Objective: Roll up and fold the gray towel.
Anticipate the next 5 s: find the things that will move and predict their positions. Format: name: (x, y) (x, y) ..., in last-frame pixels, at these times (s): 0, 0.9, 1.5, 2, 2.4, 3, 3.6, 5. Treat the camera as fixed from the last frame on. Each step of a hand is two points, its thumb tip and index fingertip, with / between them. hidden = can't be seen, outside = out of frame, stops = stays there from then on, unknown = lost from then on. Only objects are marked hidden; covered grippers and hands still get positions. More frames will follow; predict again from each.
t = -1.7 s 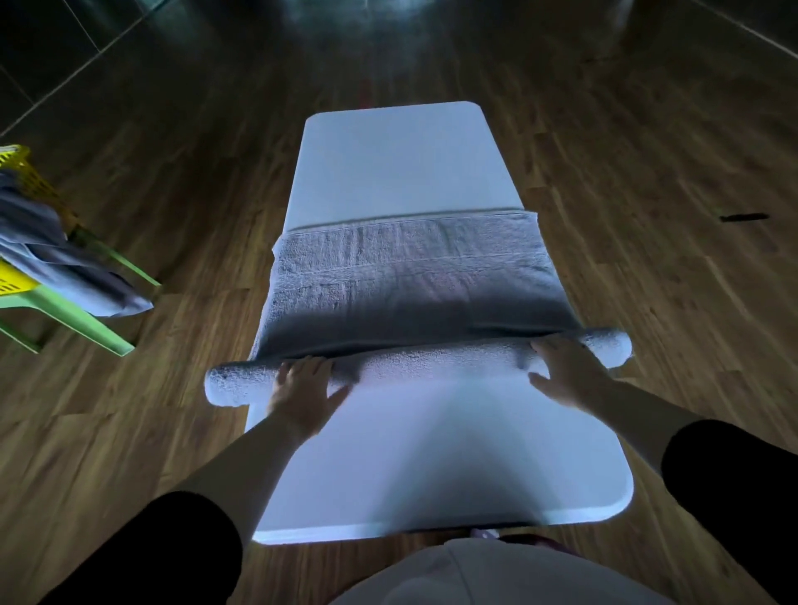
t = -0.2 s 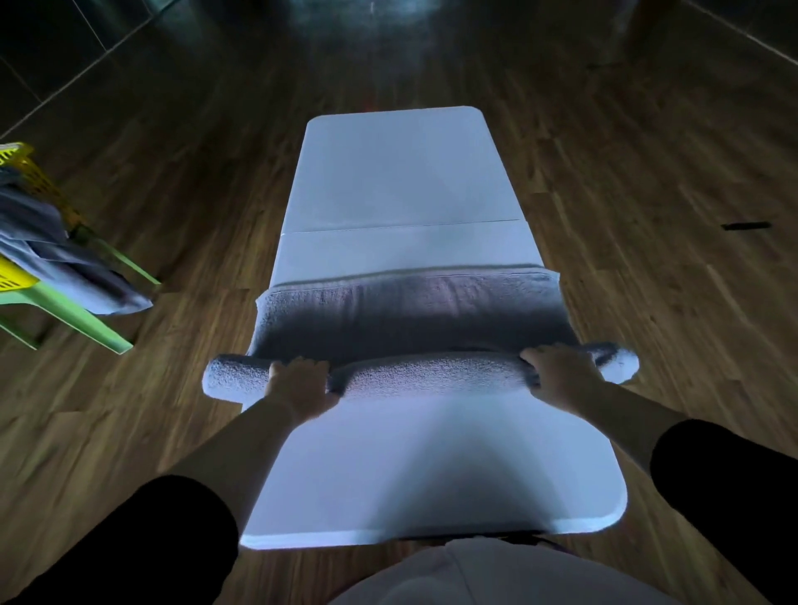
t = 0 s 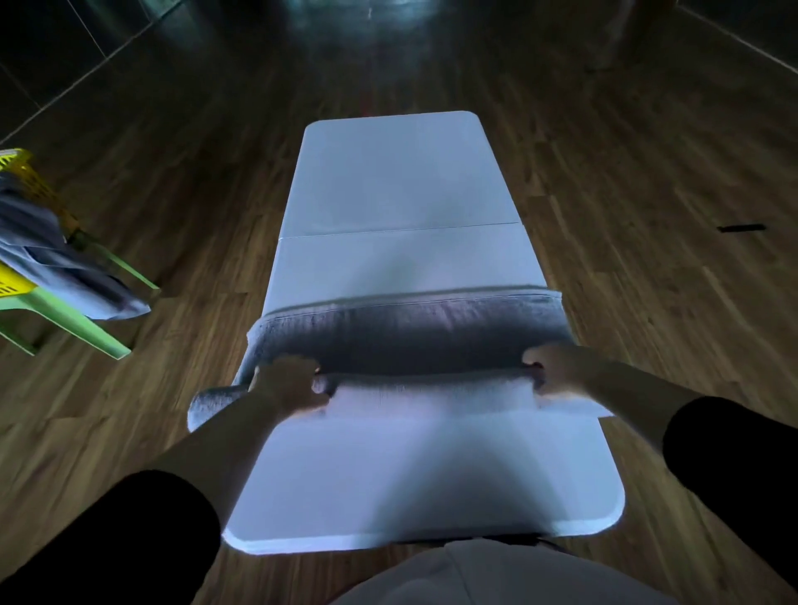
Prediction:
gray towel: (411, 372) (414, 354) (413, 323) (404, 307) (402, 309) (420, 426) (445, 427) (419, 389)
left hand: (328, 391)/(317, 375) (332, 373)/(323, 352) (335, 359)/(318, 325) (320, 327)/(316, 297) (327, 327)/(327, 307) (346, 399)/(353, 375) (318, 400)/(315, 364) (397, 425)/(361, 376)
right hand: (543, 385)/(535, 376) (509, 356)/(514, 340) (503, 347)/(498, 312) (489, 301)/(486, 285) (477, 318)/(479, 299) (487, 406)/(469, 369) (482, 363)/(480, 339) (475, 425)/(432, 338)

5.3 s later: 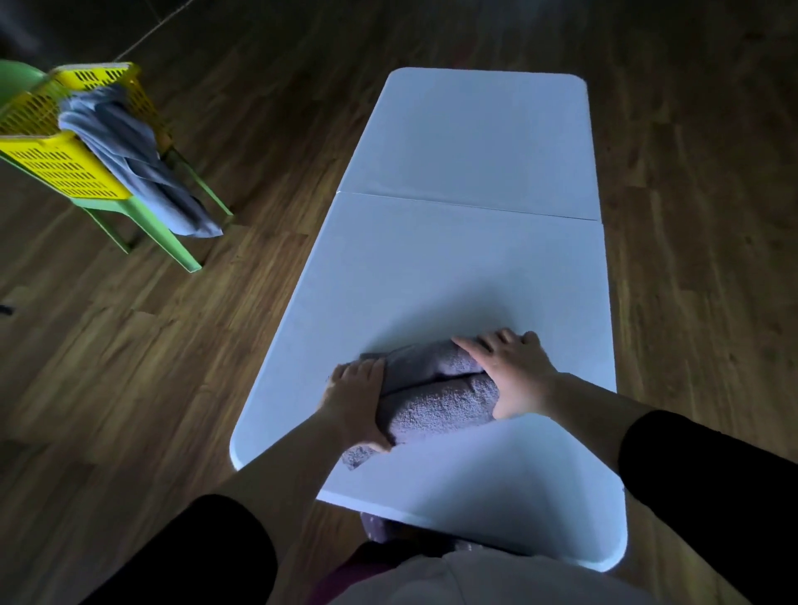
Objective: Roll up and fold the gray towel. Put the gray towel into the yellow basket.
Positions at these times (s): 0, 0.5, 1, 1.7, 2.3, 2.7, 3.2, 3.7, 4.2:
gray towel: (433, 390) (377, 402) (168, 433) outside outside outside outside (26, 49) (74, 68)
left hand: (394, 446)/(384, 358) (347, 450)/(332, 376) (124, 484)/(116, 418) outside outside outside outside (1, 63)/(5, 32) (49, 80)/(60, 58)
right hand: (502, 415)/(460, 338) (428, 422)/(403, 361) (217, 435)/(192, 384) (38, 388)/outside outside outside outside (41, 60)/(48, 31) (73, 70)/(92, 50)

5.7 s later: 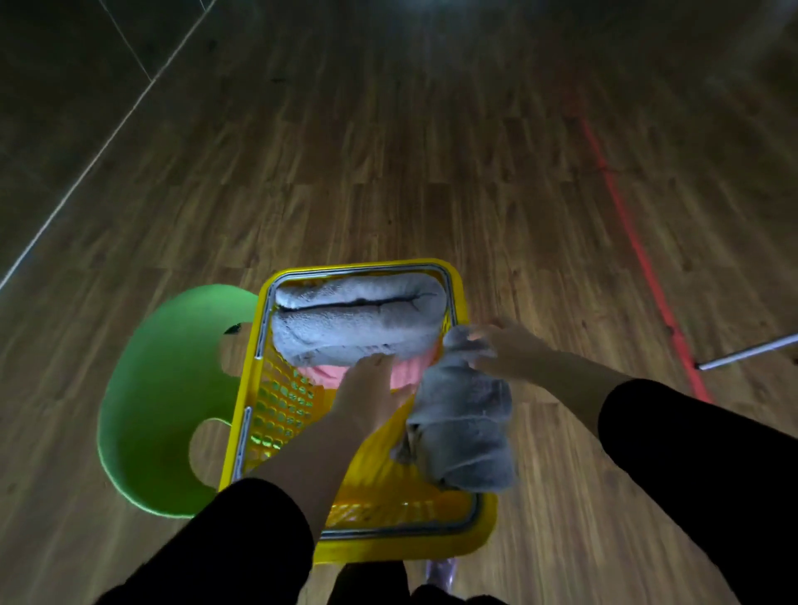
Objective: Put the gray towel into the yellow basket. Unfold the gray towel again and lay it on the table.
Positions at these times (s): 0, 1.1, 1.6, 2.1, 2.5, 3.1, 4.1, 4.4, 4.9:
gray towel: (459, 418) (534, 423) (712, 455) outside outside outside outside outside outside
left hand: (415, 383)/(396, 351) (557, 408)/(543, 418) outside outside outside outside outside outside outside
right hand: (467, 361)/(471, 338) (602, 367)/(596, 332) outside outside outside outside outside outside outside

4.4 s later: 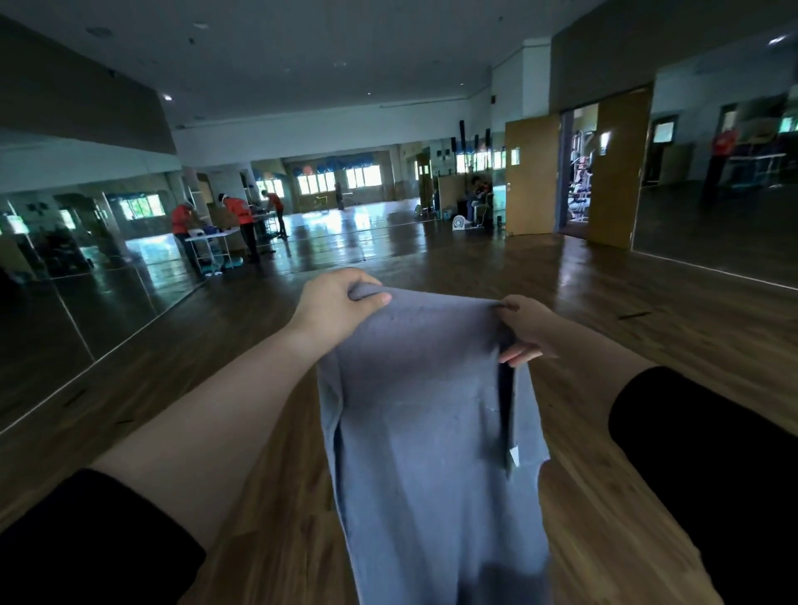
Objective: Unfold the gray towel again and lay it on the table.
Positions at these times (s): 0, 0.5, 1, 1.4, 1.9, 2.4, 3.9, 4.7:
gray towel: (436, 462) (446, 427) (465, 410) (482, 398) (496, 374) (532, 345) hidden hidden
left hand: (388, 294)/(382, 289) (382, 255)/(385, 269) (399, 233)/(403, 243) (410, 218)/(414, 227) (421, 201)/(418, 216) (473, 193)/(472, 201) unknown
right hand: (499, 303)/(494, 314) (521, 307)/(521, 302) (553, 294)/(555, 302) (576, 286)/(575, 291) (610, 240)/(607, 248) (657, 202)/(647, 203) unknown

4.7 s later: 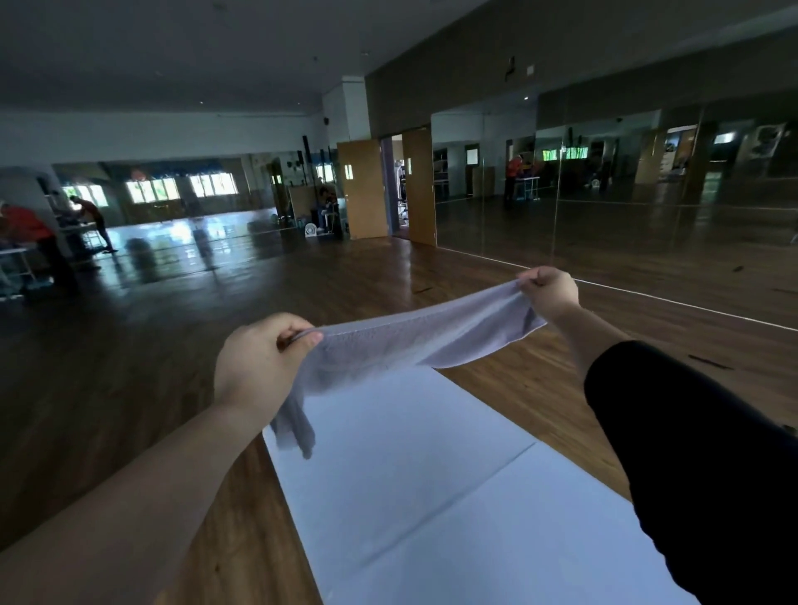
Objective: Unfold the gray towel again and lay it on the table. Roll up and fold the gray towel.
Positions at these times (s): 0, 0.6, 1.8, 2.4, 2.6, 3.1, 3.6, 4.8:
gray towel: (399, 347) (554, 471) outside outside outside outside outside outside
left hand: (312, 332)/(315, 334) (484, 525)/(479, 521) outside outside outside outside outside outside
right hand: (524, 282)/(519, 279) (689, 373)/(665, 369) outside outside outside outside outside outside

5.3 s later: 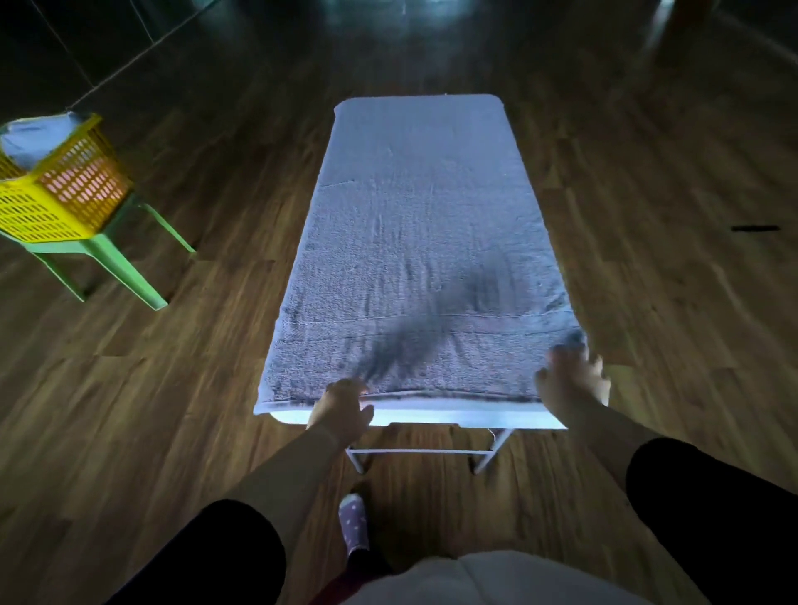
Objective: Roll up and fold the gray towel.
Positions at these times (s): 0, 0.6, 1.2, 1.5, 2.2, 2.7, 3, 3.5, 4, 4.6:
gray towel: (421, 237) (432, 241) (428, 239) (425, 240) (417, 230) (431, 230) (439, 228) (445, 229) (428, 229) (411, 234)
left hand: (368, 408)/(365, 389) (397, 434)/(397, 397) (388, 419)/(389, 385) (381, 407)/(379, 396) (376, 373)/(389, 364) (428, 388)/(439, 378) (434, 381)/(435, 372) (435, 390)/(439, 376) (362, 401)/(364, 381) (279, 395)/(283, 374)
right hand: (543, 368)/(555, 353) (587, 399)/(584, 394) (571, 416)/(562, 387) (499, 410)/(499, 391) (499, 383)/(502, 383) (551, 399)/(535, 386) (596, 387)/(577, 381) (579, 377)/(563, 365) (463, 397)/(445, 379) (445, 402)/(445, 379)

